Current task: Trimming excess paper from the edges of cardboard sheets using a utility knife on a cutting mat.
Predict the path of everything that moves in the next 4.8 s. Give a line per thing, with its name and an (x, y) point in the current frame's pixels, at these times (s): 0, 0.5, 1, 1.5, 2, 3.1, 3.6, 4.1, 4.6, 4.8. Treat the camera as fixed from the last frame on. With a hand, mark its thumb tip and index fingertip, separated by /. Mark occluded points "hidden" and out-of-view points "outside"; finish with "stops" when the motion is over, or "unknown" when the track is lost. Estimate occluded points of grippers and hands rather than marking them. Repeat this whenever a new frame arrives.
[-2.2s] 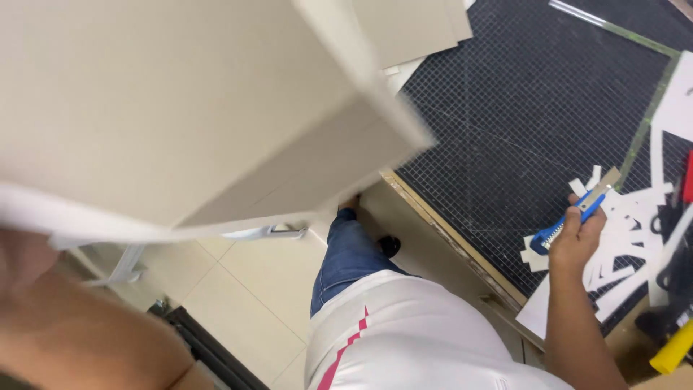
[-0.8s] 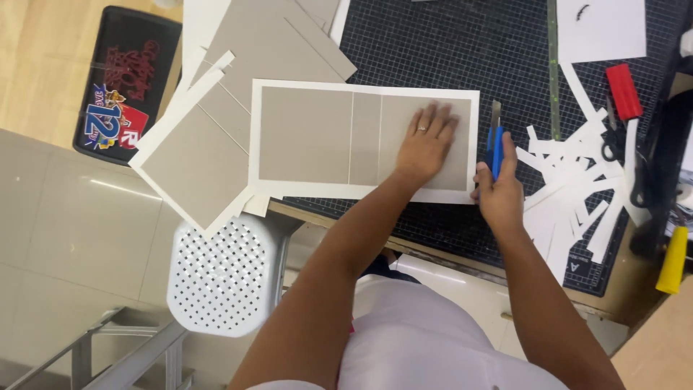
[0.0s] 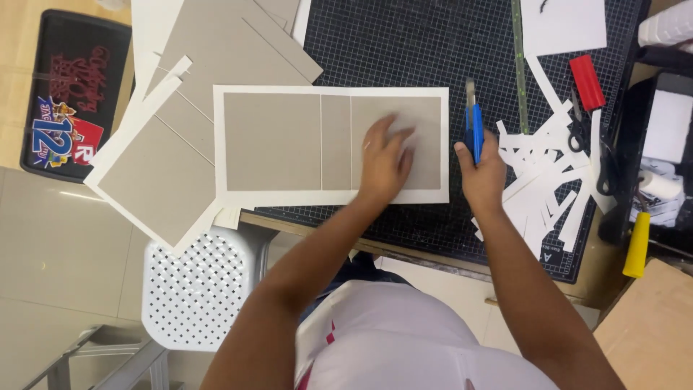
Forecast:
grey cardboard sheet with white paper border: (331, 144) (328, 139) (334, 169) (331, 148) (333, 123) stops
blue utility knife: (474, 128) (405, 97) (423, 197) (509, 193) (474, 166) (448, 131) (446, 180) (446, 218) (460, 176) (417, 105)
left hand: (406, 148)/(406, 129) (288, 189)/(255, 202) (305, 158)/(279, 156) (356, 110)/(367, 82) (426, 117)/(431, 96) (431, 123)/(430, 103) (431, 123)/(429, 103) (432, 123)/(429, 104) (372, 179)/(371, 167) (328, 190)/(317, 179)
right hand: (458, 143)/(483, 121) (403, 120)/(413, 96) (419, 215)/(430, 196) (488, 197)/(498, 192) (467, 180)/(489, 153) (443, 152)/(455, 121) (441, 204)/(453, 173) (441, 244)/(452, 213) (447, 200)/(469, 169) (414, 128)/(424, 108)

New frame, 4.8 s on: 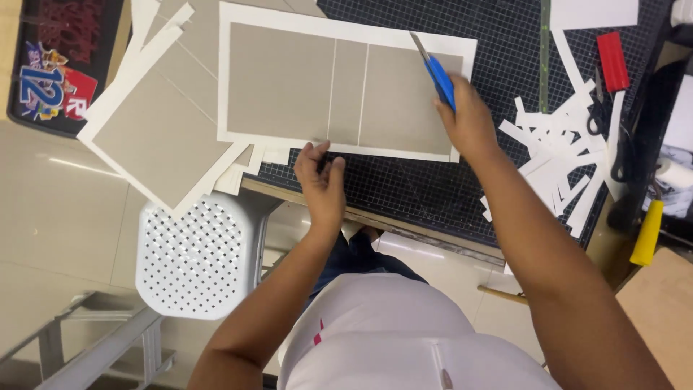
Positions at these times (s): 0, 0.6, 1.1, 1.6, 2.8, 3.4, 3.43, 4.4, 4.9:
grey cardboard sheet with white paper border: (345, 91) (371, 95) (378, 92) (379, 91) (379, 91) (379, 91) (379, 91) (380, 87) (382, 59)
blue utility knife: (437, 76) (467, 110) (461, 142) (459, 143) (463, 162) (484, 216) (484, 219) (451, 245) (486, 245)
white paper strip: hidden hidden hidden hidden hidden hidden hidden (449, 221) (480, 218)
left hand: (338, 160)/(328, 148) (337, 126)/(322, 109) (428, 148)/(422, 115) (432, 148)/(429, 115) (442, 145)/(427, 114) (443, 144)/(427, 111) (443, 144)/(427, 111) (355, 132)/(328, 123) (341, 85)/(338, 73)
right hand: (432, 101)/(445, 79) (455, 136)/(473, 116) (451, 161)/(470, 124) (455, 165)/(462, 127) (466, 187)/(466, 150) (488, 242)/(485, 204) (490, 245)/(486, 207) (455, 244)/(451, 234) (501, 249)/(486, 228)

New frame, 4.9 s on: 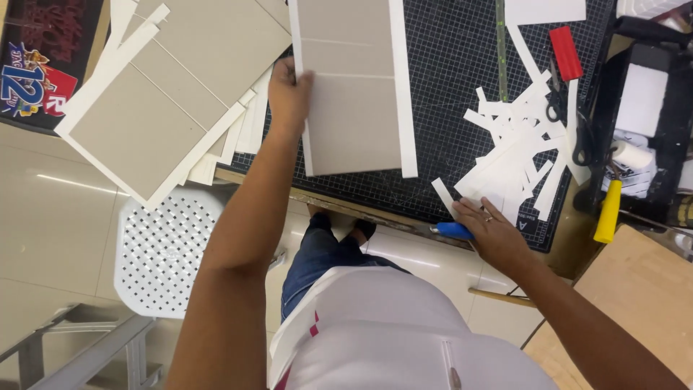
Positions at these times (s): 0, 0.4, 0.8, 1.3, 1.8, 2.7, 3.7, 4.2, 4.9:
grey cardboard sheet with white paper border: (350, 56) (349, 68) (360, 64) (365, 66) (365, 66) (365, 66) (365, 66) (365, 66) (372, 54)
blue utility knife: (455, 230) (485, 196) (437, 158) (391, 138) (396, 149) (393, 148) (408, 161) (458, 167) (534, 160)
white paper strip: (448, 204) (470, 188) stops
wide white paper strip: hidden hidden hidden (340, 138) (346, 131) (340, 144) (339, 146) (427, 171) (493, 137)
left hand: (307, 75)/(304, 65) (303, 45)/(305, 35) (331, 110)/(323, 86) (335, 169)/(298, 155) (354, 160)/(308, 141) (359, 132)/(358, 117) (365, 132)/(366, 128) (413, 162)/(412, 150) (298, 83)/(287, 70)
right hand: (470, 233)/(453, 212) (478, 201)/(485, 178) (425, 172)/(440, 151) (392, 160)/(388, 119) (397, 169)/(392, 128) (403, 168)/(391, 131) (415, 184)/(408, 144) (427, 175)/(447, 167) (507, 160)/(529, 159)

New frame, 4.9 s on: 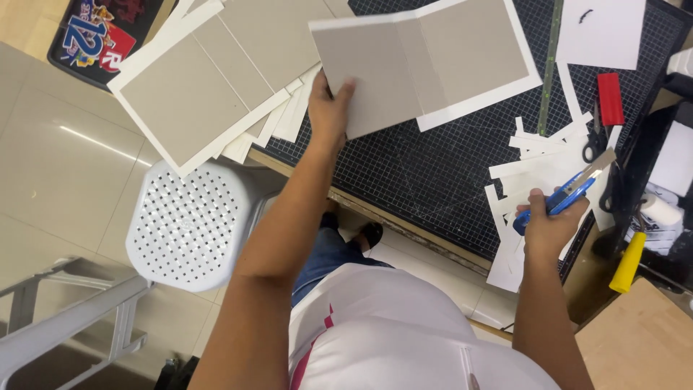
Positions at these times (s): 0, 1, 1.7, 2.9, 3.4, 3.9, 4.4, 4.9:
grey cardboard sheet with white paper border: (422, 65) (399, 128) (399, 120) stops
blue utility knife: (565, 195) (492, 132) (462, 64) (453, 125) (452, 134) (451, 137) (473, 139) (494, 71)
left hand: (349, 81)/(339, 66) (441, 60)/(450, 37) (442, 76)/(443, 53) (441, 75)/(443, 53) (442, 75)/(444, 53) (441, 75)/(443, 52) (413, 88)/(414, 69) (351, 207)/(336, 189)
right hand: (538, 191)/(560, 193) (478, 149)/(508, 118) (456, 88)/(469, 47) (448, 150)/(457, 115) (447, 163)/(456, 127) (446, 165)/(455, 129) (457, 161)/(486, 126) (476, 99)/(490, 83)

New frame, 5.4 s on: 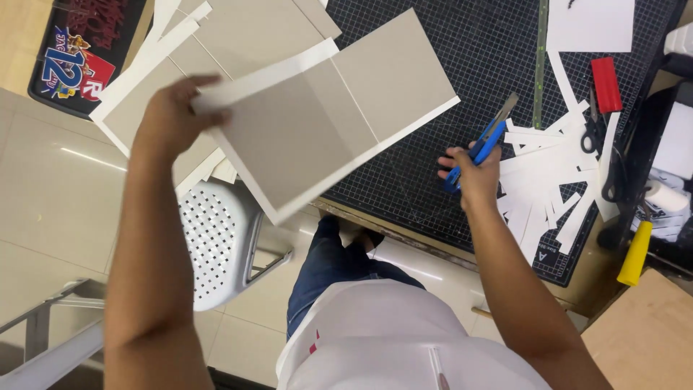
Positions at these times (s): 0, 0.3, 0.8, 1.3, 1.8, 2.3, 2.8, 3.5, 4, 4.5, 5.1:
blue utility knife: (484, 144) (491, 104) (457, 87) (469, 95) (409, 179) (402, 169) (402, 168) (400, 166) (409, 178) (492, 172) (455, 132)
narrow white paper strip: hidden hidden (414, 125) (423, 121) (431, 118) (436, 118) (435, 121) (428, 122) (426, 115) (466, 138) (563, 158)
left hand: (230, 121)/(216, 79) (355, 124)/(354, 97) (391, 137)/(400, 119) (409, 138)/(411, 119) (407, 140)/(406, 131) (408, 137)/(409, 130) (407, 136)/(410, 130) (405, 136)/(404, 132) (405, 133)/(403, 129) (457, 160)/(457, 155) (368, 101)/(365, 43)
right hand: (456, 149)/(474, 144) (458, 110)/(486, 102) (437, 109)/(466, 95) (439, 109)/(462, 107) (411, 207)/(412, 171) (404, 193)/(402, 159) (404, 194)/(401, 159) (409, 193)/(402, 159) (420, 212)/(409, 175) (455, 171)/(480, 169) (433, 130)/(447, 127)

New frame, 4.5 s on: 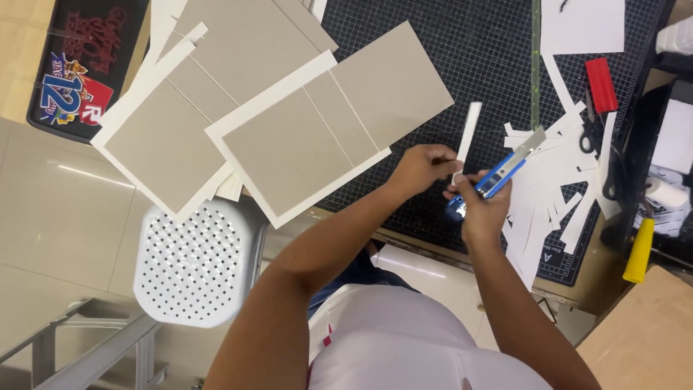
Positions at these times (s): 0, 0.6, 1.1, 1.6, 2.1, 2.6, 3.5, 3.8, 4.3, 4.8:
grey cardboard sheet with white paper border: (330, 121) (332, 119) (373, 128) stops
blue utility knife: (496, 177) (456, 137) (475, 66) (439, 113) (442, 114) (440, 128) (435, 115) (433, 130) stops
narrow white paper strip: (467, 141) (564, 155) stops
left hand: (460, 166)/(460, 160) (368, 111)/(362, 55) (375, 117)/(364, 75) (420, 100)/(422, 85) (420, 100)/(421, 85) (420, 89)/(415, 90) (421, 105)/(422, 91) stops
right hand: (459, 177)/(483, 174) (435, 138)/(448, 133) (449, 77)/(468, 70) (428, 133)/(443, 100) (429, 133)/(444, 99) (429, 145)/(442, 109) (430, 143)/(437, 107) (428, 157)/(435, 119) (429, 164)/(435, 127) (437, 165)/(445, 124)

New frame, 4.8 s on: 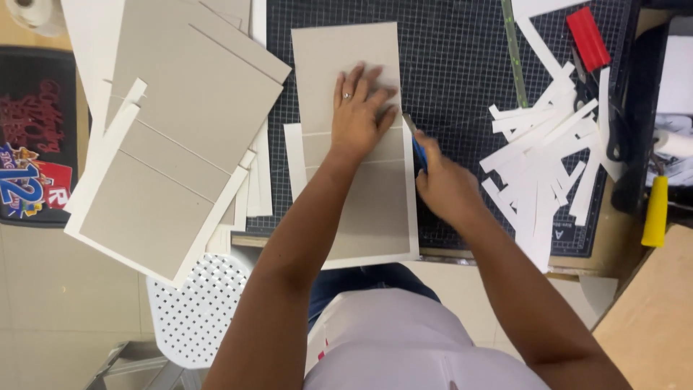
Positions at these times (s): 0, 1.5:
blue utility knife: (418, 149) (545, 185)
left hand: (398, 112)/(396, 99) (366, 253)/(378, 212)
right hand: (426, 179)/(426, 133) (561, 180)/(630, 140)

